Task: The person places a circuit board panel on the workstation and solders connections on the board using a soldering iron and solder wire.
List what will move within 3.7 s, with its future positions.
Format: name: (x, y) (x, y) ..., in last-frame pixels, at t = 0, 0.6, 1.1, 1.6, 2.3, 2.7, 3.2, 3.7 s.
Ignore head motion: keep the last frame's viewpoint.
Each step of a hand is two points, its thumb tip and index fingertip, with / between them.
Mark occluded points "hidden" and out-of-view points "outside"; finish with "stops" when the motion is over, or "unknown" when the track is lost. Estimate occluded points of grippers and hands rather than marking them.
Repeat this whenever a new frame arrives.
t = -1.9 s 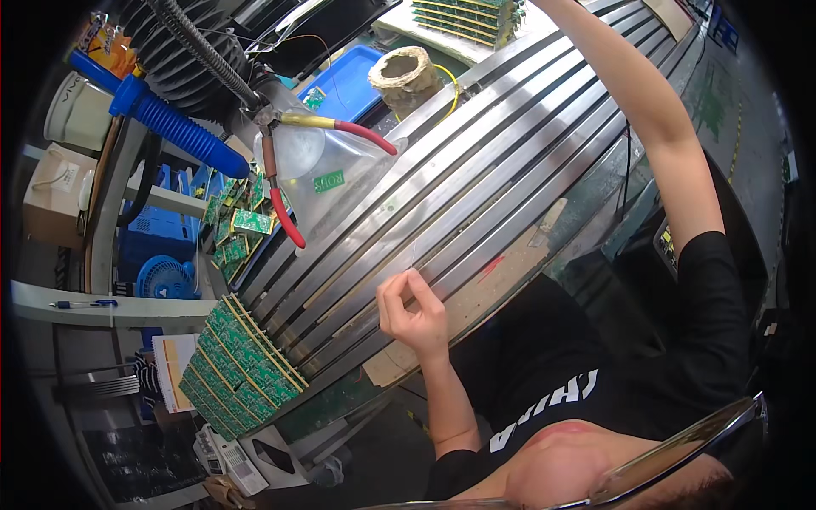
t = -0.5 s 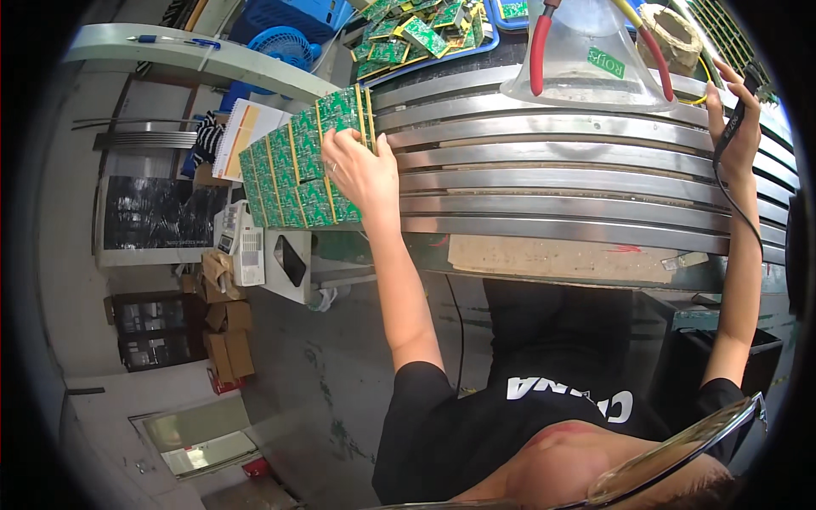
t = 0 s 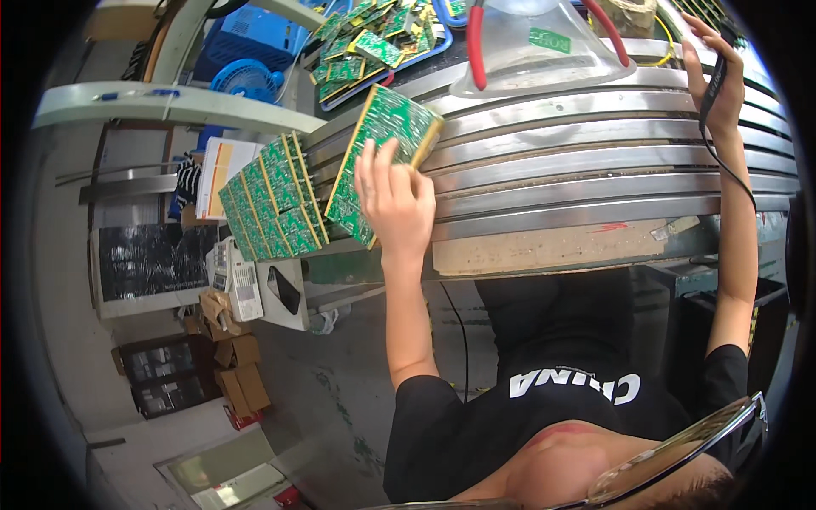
green circuit board panel: (383, 163) (555, 181) (558, 174) (557, 177) (558, 173) (559, 172) (554, 174) (552, 169)
thin solder wire: hidden (606, 253) hidden hidden (610, 234) stops
left hand: (405, 173)/(404, 177) (582, 243)/(574, 246) (585, 227)/(576, 234) (574, 237)/(569, 239) (586, 226)/(577, 235) (590, 230)/(582, 238) (589, 239)/(582, 242) (585, 231)/(579, 233)

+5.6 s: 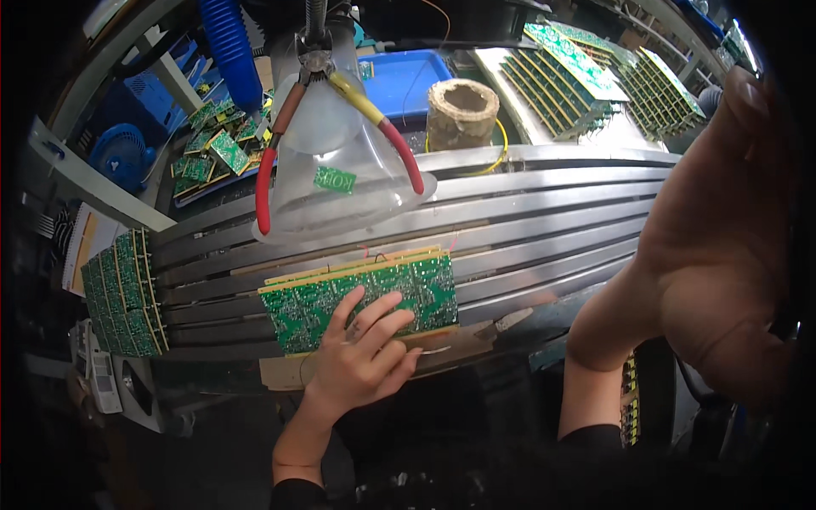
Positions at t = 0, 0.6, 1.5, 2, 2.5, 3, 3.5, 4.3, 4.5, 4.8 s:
black soldering iron: hidden (561, 282) (497, 335) (498, 340) (562, 184) (539, 305) (510, 362) (491, 362) stops
thin solder wire: (433, 351) (410, 320) (429, 303) (416, 298) (409, 318) (408, 331) (423, 342) (424, 338) (425, 337) (417, 343)
left hand: (411, 348)/(398, 354) (382, 343)/(392, 331) (406, 320)/(415, 315) (390, 325)/(399, 312) (382, 336)/(392, 330) (386, 344)/(392, 342) (402, 355)/(405, 354) (403, 347)/(407, 345) (404, 346)/(409, 344) (402, 352)/(405, 352)

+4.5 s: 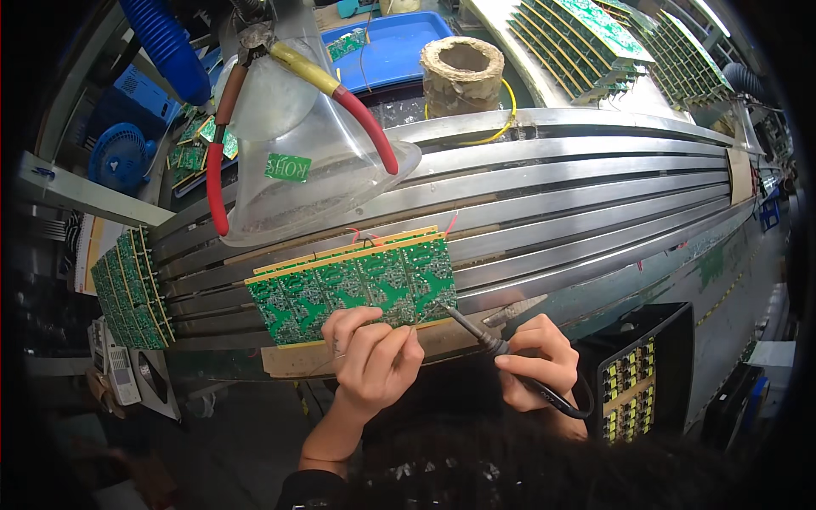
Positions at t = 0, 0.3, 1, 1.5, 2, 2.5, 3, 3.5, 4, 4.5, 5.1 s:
green circuit board panel: (353, 284) (354, 284) (354, 286) (353, 286) (355, 287) (358, 291) (359, 291) (357, 291) (355, 288) (354, 285) (332, 292)
black soldering iron: (500, 351) (504, 349) (522, 334) (525, 333) (506, 362) (499, 357) (493, 351) (479, 358) (480, 360) (489, 296) (517, 287)
thin solder wire: (427, 323) (417, 330) (441, 315) (418, 335) (399, 330) (408, 325) (410, 325) (412, 321) (365, 328) hidden hidden
left hand: (405, 332)/(408, 331) (402, 338)/(403, 340) (419, 333)/(425, 331) (397, 347)/(403, 346) (379, 342)/(379, 342) (392, 339)/(391, 342) (394, 340)/(392, 340) (393, 335)/(397, 334) (352, 334)/(350, 338) (356, 307)/(349, 316) (356, 327)/(321, 311)
right hand: (498, 371)/(493, 361) (516, 374)/(513, 359) (529, 360)/(525, 336) (533, 354)/(524, 339) (503, 393)/(494, 380) unknown

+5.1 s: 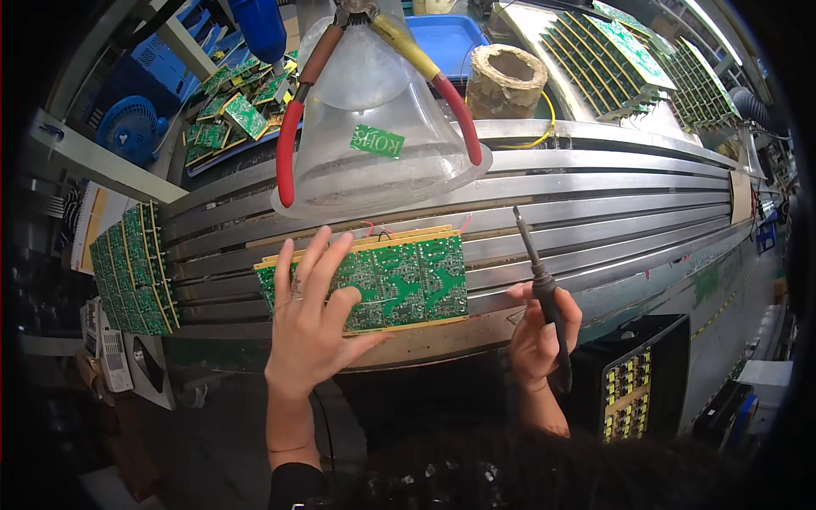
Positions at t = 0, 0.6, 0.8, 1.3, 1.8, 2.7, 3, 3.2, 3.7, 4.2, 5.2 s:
green circuit board panel: (365, 283) (364, 272) (369, 273) (378, 281) (383, 284) (382, 288) (385, 292) (385, 292) (386, 293) (387, 283) (387, 283)
black soldering iron: (544, 287) (563, 290) (553, 312) (489, 330) (488, 314) (490, 313) (482, 313) (476, 317) (488, 321) (550, 133) (529, 320)
thin solder wire: hidden hidden (369, 292) (396, 292) (390, 282) (396, 276) (397, 277) (399, 274) (391, 276) (389, 279) (386, 285)
left hand: (385, 321)/(354, 302) (383, 311)/(349, 288) (363, 311)/(348, 302) (371, 310)/(376, 306) (373, 297)/(374, 294) (380, 293)/(382, 288) (383, 291)/(385, 284) (384, 286)/(386, 279) (379, 291)/(378, 285) (341, 292)/(343, 292) (355, 299)/(366, 293)
right hand: (539, 331)/(548, 288) (564, 328)/(573, 286) (564, 344)/(566, 302) (496, 358)/(491, 334) (494, 349)/(489, 324) (496, 345)/(490, 319) (484, 343)/(480, 320) (475, 348)/(473, 325) (493, 351)/(488, 325) (554, 141)/(535, 112) (531, 348)/(532, 325)

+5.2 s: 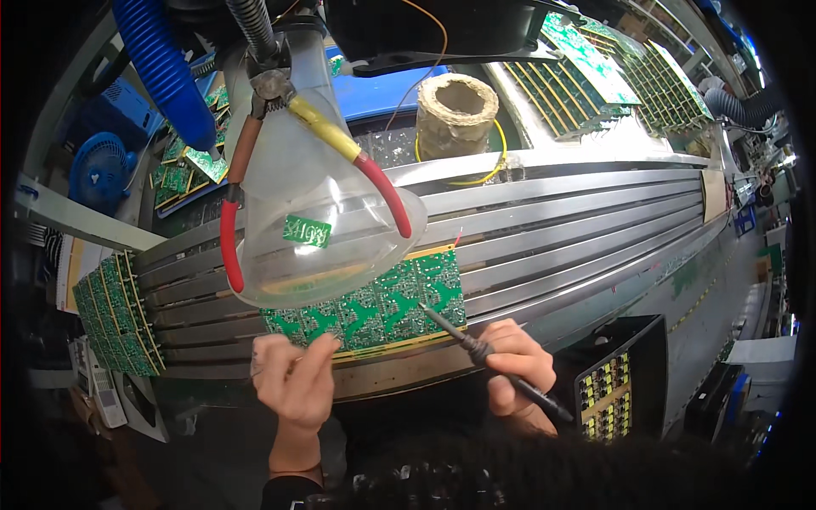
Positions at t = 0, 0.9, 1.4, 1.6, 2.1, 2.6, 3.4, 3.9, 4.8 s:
green circuit board panel: (363, 307) (380, 313) (379, 312) (378, 312) (372, 312) (368, 310) stops
black soldering iron: (485, 353) (458, 354) (436, 351) (434, 353) (436, 354) (563, 195) (450, 377) (461, 367) (454, 360)
thin solder wire: (347, 328) (365, 320) (357, 317) (357, 317) (350, 316) (334, 328) (368, 354) (382, 346) (382, 339)
left hand: (320, 341)/(328, 338) (346, 334)/(349, 332) (345, 335)/(345, 331) (345, 334)/(347, 329) (341, 330)/(342, 326) (321, 349)/(320, 347) (349, 368)/(351, 370) (364, 361)/(364, 362) (365, 357)/(368, 355)
right hand: (488, 379)/(486, 359) (461, 386)/(455, 364) (438, 378)/(435, 357) (432, 381)/(431, 357) (433, 382)/(432, 359) (564, 228)/(564, 185) (457, 402)/(453, 385) (466, 391)/(462, 375) (458, 388)/(452, 375)

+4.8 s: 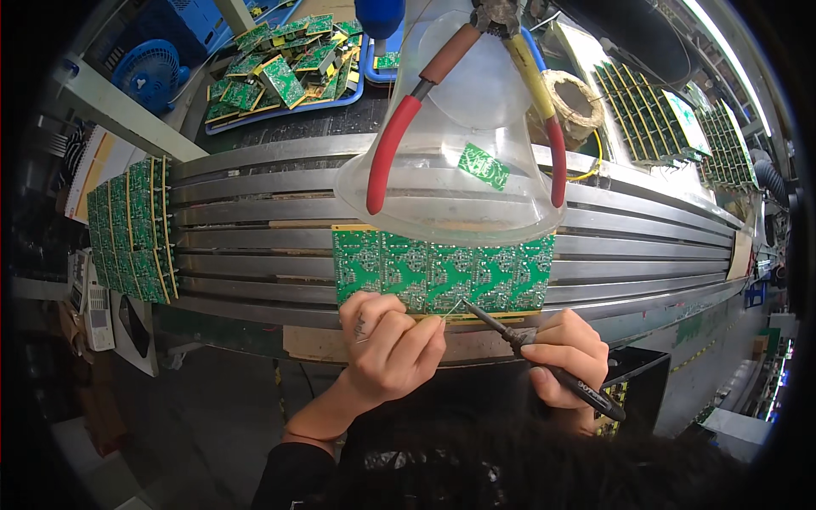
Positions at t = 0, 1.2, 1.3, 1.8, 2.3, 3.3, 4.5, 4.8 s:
green circuit board panel: (444, 273) (445, 272) (444, 272) (443, 274) (478, 279) (504, 277) stops
black soldering iron: (524, 343) (489, 337) (492, 336) (489, 336) (521, 336) (505, 334) (510, 339) (505, 345)
thin solder wire: (453, 309) (393, 304) (397, 294) (374, 298) (416, 314) (419, 284) (400, 280) (407, 298)
left hand: (426, 324)/(436, 322) (373, 316)/(373, 316) (377, 307)/(379, 306) (365, 309)/(361, 305) (400, 325)/(395, 320) (398, 295)/(401, 293) (379, 299)/(379, 297) (380, 311)/(383, 312)
right hand: (521, 372)/(519, 357) (492, 371)/(489, 353) (490, 369)/(489, 348) (481, 372)/(483, 346) (513, 372)/(514, 345) (501, 363)/(500, 340) (511, 370)/(507, 347) (507, 377)/(503, 354)

